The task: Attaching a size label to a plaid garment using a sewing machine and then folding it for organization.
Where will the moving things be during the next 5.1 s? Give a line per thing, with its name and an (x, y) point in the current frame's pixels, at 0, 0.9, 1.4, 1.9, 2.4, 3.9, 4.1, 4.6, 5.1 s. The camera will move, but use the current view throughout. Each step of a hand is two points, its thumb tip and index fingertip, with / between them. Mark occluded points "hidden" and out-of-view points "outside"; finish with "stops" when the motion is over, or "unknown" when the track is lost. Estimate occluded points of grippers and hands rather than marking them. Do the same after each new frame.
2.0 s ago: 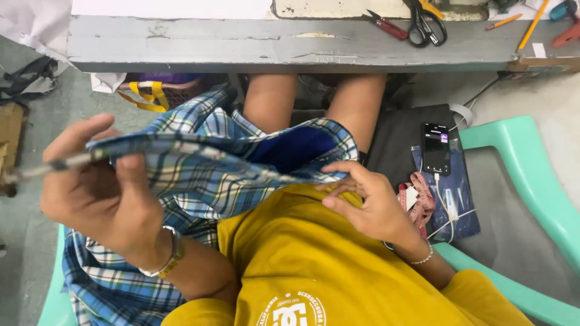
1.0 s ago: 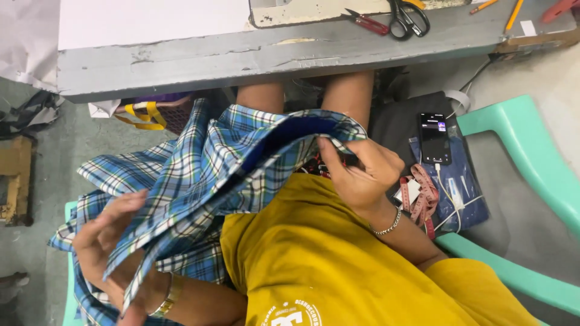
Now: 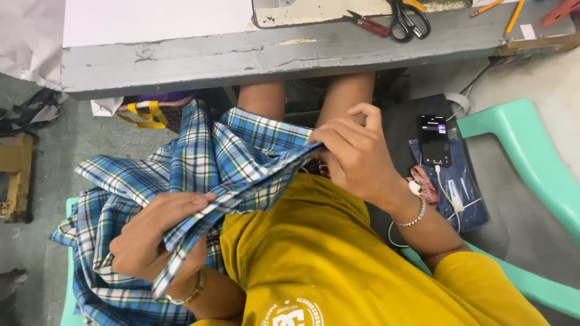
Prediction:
blue plaid garment: (222, 168) (211, 157) (197, 152) (96, 131) (204, 162) (205, 179) (203, 180) (200, 182) (222, 183)
left hand: (205, 215)/(204, 203) (285, 166)/(243, 159) (255, 163)/(225, 138) (73, 140)/(52, 83) (197, 124)/(187, 112) (265, 164)/(254, 133) (263, 164)/(252, 135) (268, 165)/(268, 144) (246, 161)/(242, 157)
right hand: (319, 143)/(312, 144) (257, 109)/(245, 87) (249, 99)/(247, 68) (133, 132)/(141, 79) (250, 143)/(266, 116) (266, 145)/(268, 140) (264, 161)/(263, 146) (262, 152)/(265, 150) (264, 153)/(276, 117)

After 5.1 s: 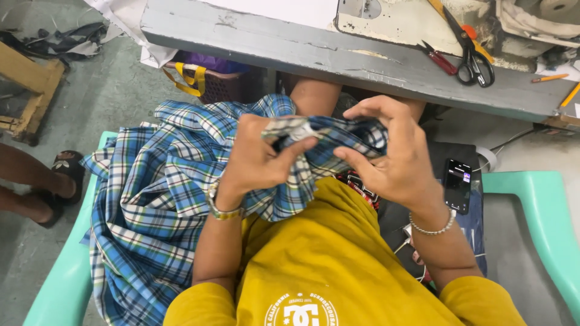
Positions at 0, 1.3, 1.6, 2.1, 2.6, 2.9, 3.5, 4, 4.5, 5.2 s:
blue plaid garment: (285, 158) (287, 154) (288, 153) (282, 155) (280, 156) (286, 156) (275, 166) (274, 169) (279, 160) (288, 163)
left hand: (312, 145)/(309, 140) (286, 130)/(277, 115) (286, 129)/(269, 113) (278, 135)/(270, 116) (284, 134)/(268, 116) (286, 132)/(274, 114) (316, 139)/(310, 112) (304, 151)/(292, 137) (286, 139)/(282, 129) (282, 143)/(266, 124)
right hand: (337, 142)/(363, 111) (349, 158)/(366, 150) (357, 151)/(367, 150) (351, 161)/(362, 158) (350, 167)/(365, 150) (352, 163)/(371, 152) (318, 131)/(323, 128) (323, 127)/(320, 129) (347, 176)/(352, 145) (355, 164)/(370, 159)

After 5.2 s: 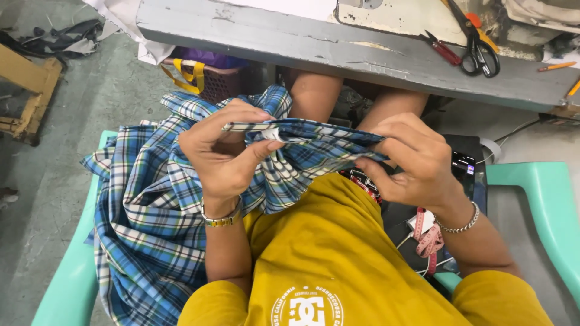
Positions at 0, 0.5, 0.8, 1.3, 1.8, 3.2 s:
blue plaid garment: (288, 158) (287, 156) (287, 156) (286, 153) (288, 154) (274, 56)
left hand: (282, 138)/(264, 118) (280, 134)/(272, 109) (289, 142)/(290, 105) (286, 135)/(279, 117) (314, 131)/(307, 112) (218, 116)/(193, 100)
right hand: (356, 158)/(372, 153) (355, 144)/(375, 144) (358, 140)/(382, 154) (356, 135)/(376, 148) (331, 128)/(331, 96) outside

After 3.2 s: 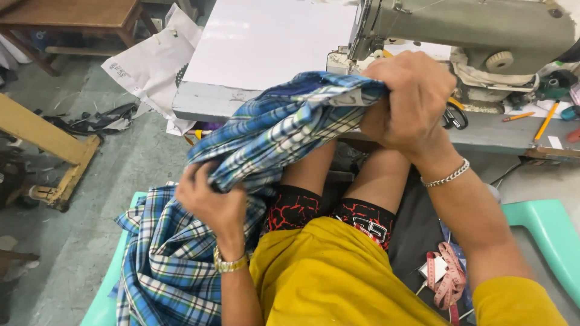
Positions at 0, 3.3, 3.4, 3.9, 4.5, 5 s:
blue plaid garment: (276, 127) (405, 265) (403, 269) (376, 253) (371, 276) (363, 290)
left hand: (234, 174)/(214, 162) (420, 228)/(434, 238) (400, 233)/(424, 233) outside (385, 293)/(390, 292) (350, 253)/(358, 250)
right hand: (374, 86)/(367, 72) (575, 194)/(557, 179) (547, 195)/(530, 181) (364, 189)/(352, 180) (320, 232)/(308, 219) (421, 292)/(357, 257)

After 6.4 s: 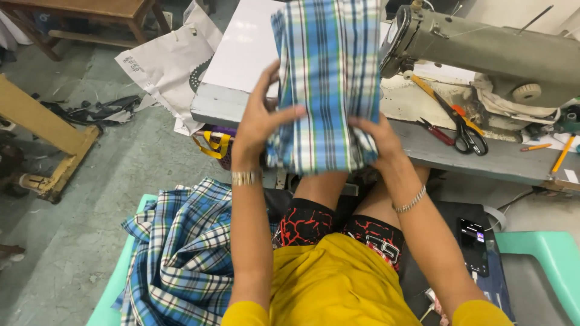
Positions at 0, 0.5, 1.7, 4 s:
blue plaid garment: (326, 86) (307, 92) (313, 96) (315, 113)
blue plaid garment: (186, 254) (186, 254) (186, 254) (166, 243)
left hand: (308, 112)/(276, 60) (298, 103)/(276, 80) (239, 130)/(231, 122) unknown
right hand: (337, 116)/(343, 105) (326, 122)/(317, 108) (321, 144)/(320, 120) (264, 206)/(262, 175)

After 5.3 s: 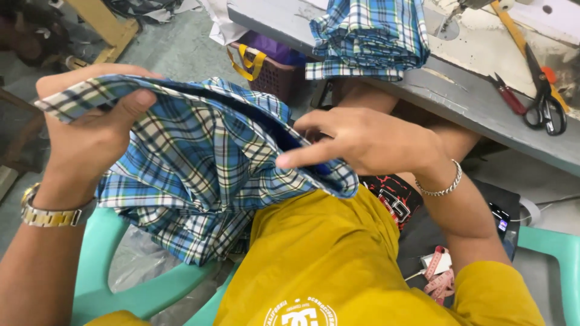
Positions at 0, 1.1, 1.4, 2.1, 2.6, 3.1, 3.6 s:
blue plaid garment: (208, 149) (229, 130) (254, 129) (234, 139) (242, 141) (330, 91) (351, 155)
left hand: (155, 85)/(156, 79) (316, 141)/(306, 95) (290, 129)/(293, 90) (296, 138)/(300, 110) (316, 128)/(312, 105) (332, 127)/(294, 67) (264, 138)/(266, 110)
right hand: (335, 136)/(289, 157) (331, 71)/(329, 49) (364, 77)/(391, 30) (323, 95)/(333, 104) (336, 95)/(332, 100) (468, 52)/(479, 38) (427, 192)/(425, 195)

